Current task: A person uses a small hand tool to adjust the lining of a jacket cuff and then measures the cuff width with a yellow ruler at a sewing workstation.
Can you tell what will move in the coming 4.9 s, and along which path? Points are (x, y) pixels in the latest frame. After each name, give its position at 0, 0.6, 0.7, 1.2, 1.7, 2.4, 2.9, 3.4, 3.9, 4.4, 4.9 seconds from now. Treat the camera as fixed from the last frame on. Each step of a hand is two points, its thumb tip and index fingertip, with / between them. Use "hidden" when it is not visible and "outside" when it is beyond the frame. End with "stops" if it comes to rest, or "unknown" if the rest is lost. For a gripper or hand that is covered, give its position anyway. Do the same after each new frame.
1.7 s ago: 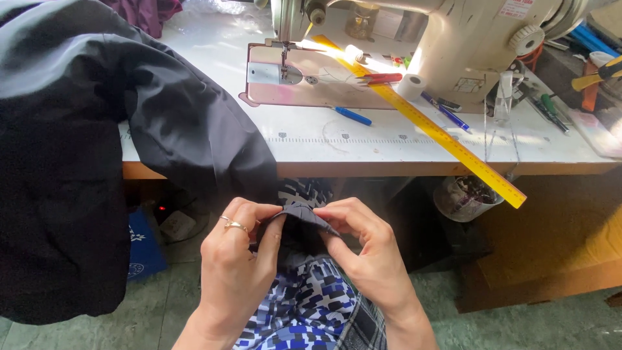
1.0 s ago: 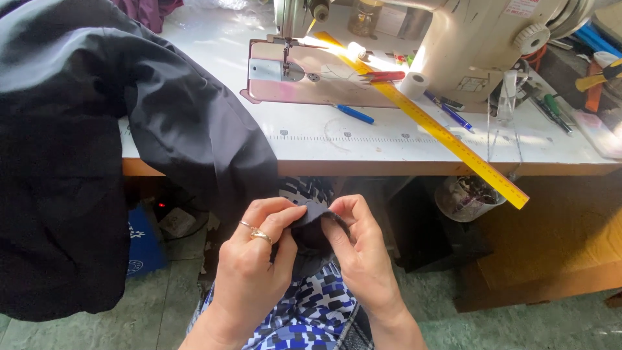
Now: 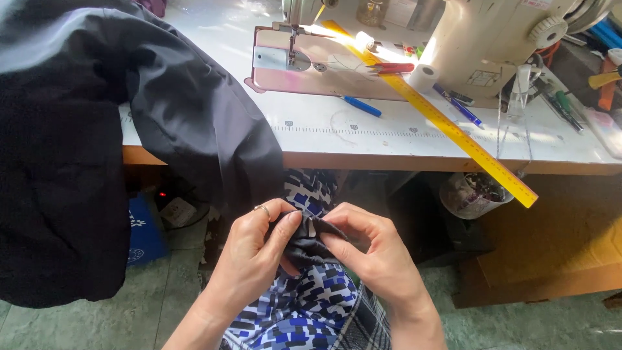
left hand: (300, 213)/(300, 236) (307, 240)/(301, 244) (305, 240)/(299, 243) (307, 240)/(299, 248) (301, 237)/(291, 251) (306, 234)/(304, 235) (305, 229)/(301, 239) (301, 226)/(308, 227) (313, 234)/(309, 229) (301, 228)/(299, 228) (301, 234)/(294, 246)
right hand: (318, 237)/(314, 238) (322, 229)/(338, 253) (323, 232)/(330, 257) (318, 239)/(325, 257) (314, 242)/(340, 261) (320, 233)/(319, 231) (326, 224)/(325, 219) (315, 227)/(318, 228) (317, 231)/(320, 236) (313, 231)/(315, 236) (318, 228)/(315, 227)

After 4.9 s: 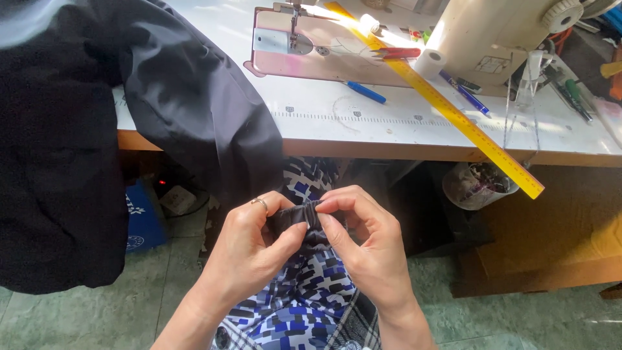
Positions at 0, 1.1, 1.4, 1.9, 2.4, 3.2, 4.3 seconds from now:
left hand: (303, 223)/(295, 234) (300, 229)/(293, 238) (304, 223)/(301, 233) (307, 225)/(297, 244) (300, 224)/(290, 228) (302, 228)/(293, 229) (301, 222)/(304, 219)
right hand: (320, 216)/(318, 215) (314, 229)/(318, 207) (314, 228)/(318, 207) (317, 218)/(314, 209) (312, 227)/(315, 227) (315, 229)/(318, 233) (321, 221)/(315, 221)

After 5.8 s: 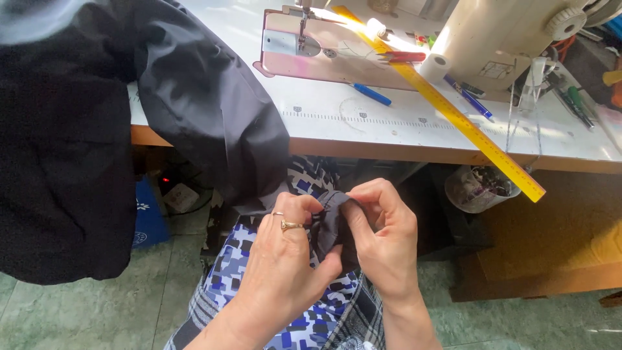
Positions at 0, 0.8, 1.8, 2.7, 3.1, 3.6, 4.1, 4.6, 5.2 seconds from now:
left hand: (336, 250)/(315, 211) (283, 214)/(304, 217) (305, 209)/(298, 235) (299, 207)/(309, 224) (318, 222)/(317, 226) (298, 213)/(295, 220) (305, 217)/(298, 231) (295, 225)/(299, 233) (307, 233)/(314, 233)
right hand: (344, 201)/(348, 204) (322, 217)/(321, 220) (313, 218)/(313, 227) (322, 217)/(321, 221) (328, 213)/(326, 218) (320, 228)/(331, 202) (313, 225)/(317, 222) (310, 229)/(313, 231) (318, 237)/(317, 236)

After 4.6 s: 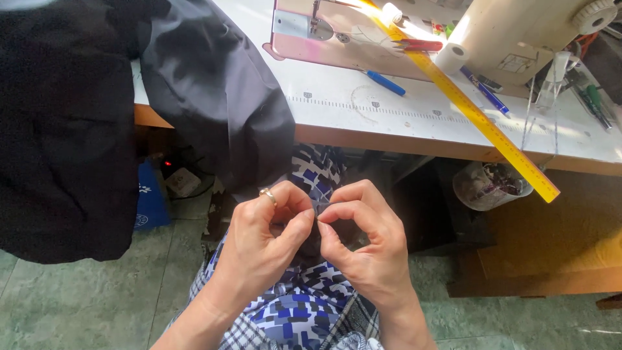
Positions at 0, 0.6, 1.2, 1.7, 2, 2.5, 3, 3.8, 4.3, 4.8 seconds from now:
left hand: (304, 217)/(307, 226) (316, 226)/(322, 226) (323, 218)/(324, 222) (328, 225)/(325, 228) (314, 209)/(320, 214) (325, 220)/(322, 224) (307, 205)/(308, 209) (312, 212)/(312, 214) (320, 234)/(307, 222) (311, 215)/(307, 210)
right hand: (320, 222)/(323, 224) (328, 231)/(327, 230) (326, 229)/(330, 229) (352, 205)/(356, 211) (346, 214)/(351, 218) (336, 224)/(341, 228) (331, 225)/(344, 195) (317, 224)/(315, 218) (337, 205)/(337, 214) (325, 220)/(326, 216)

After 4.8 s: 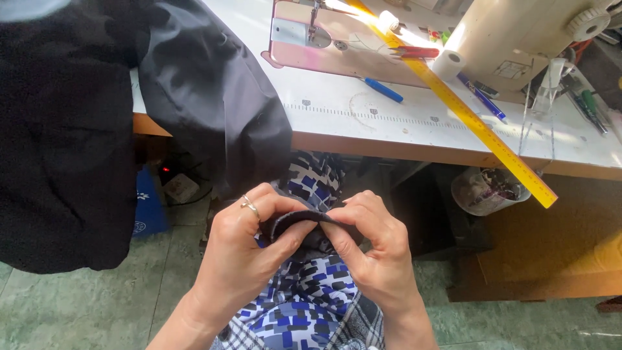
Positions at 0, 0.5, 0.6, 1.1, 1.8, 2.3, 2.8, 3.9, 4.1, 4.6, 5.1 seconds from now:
left hand: (311, 222)/(307, 216) (300, 227)/(290, 236) (294, 224)/(282, 239) (295, 231)/(300, 232) (289, 208)/(289, 205) (298, 215)/(285, 233) (267, 209)/(258, 228) (280, 207)/(275, 223) (282, 204)/(282, 229) (323, 238)/(302, 215) (286, 203)/(293, 210)
right hand: (325, 226)/(325, 221) (333, 230)/(327, 221) (336, 232)/(327, 225) (337, 236)/(333, 237) (315, 238)/(337, 215) (319, 224)/(332, 223) (343, 209)/(349, 208) (336, 213)/(314, 188) (315, 217)/(298, 203) (334, 202)/(324, 198) (324, 221)/(319, 227)

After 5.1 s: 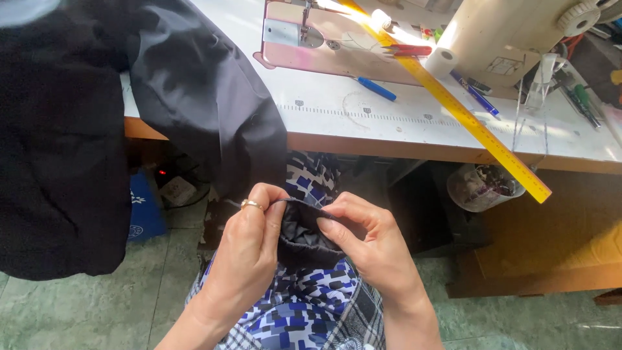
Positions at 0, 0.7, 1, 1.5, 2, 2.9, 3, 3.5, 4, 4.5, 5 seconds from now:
left hand: (280, 204)/(287, 211) (308, 227)/(300, 236) (309, 225)/(289, 242) (280, 213)/(286, 227) (309, 222)/(305, 229) (305, 237)/(292, 243) (305, 234)/(287, 244) (299, 223)/(286, 241) (303, 224)/(298, 228) (302, 225)/(292, 232) (295, 228)/(282, 226)
right hand: (318, 222)/(313, 227) (311, 235)/(309, 241) (314, 231)/(310, 237) (315, 225)/(313, 232) (310, 234)/(309, 240) (314, 231)/(310, 240) (313, 230)/(310, 238) (316, 227)/(307, 223) (311, 236)/(308, 240) (306, 236)/(305, 232) (313, 227)/(312, 227)

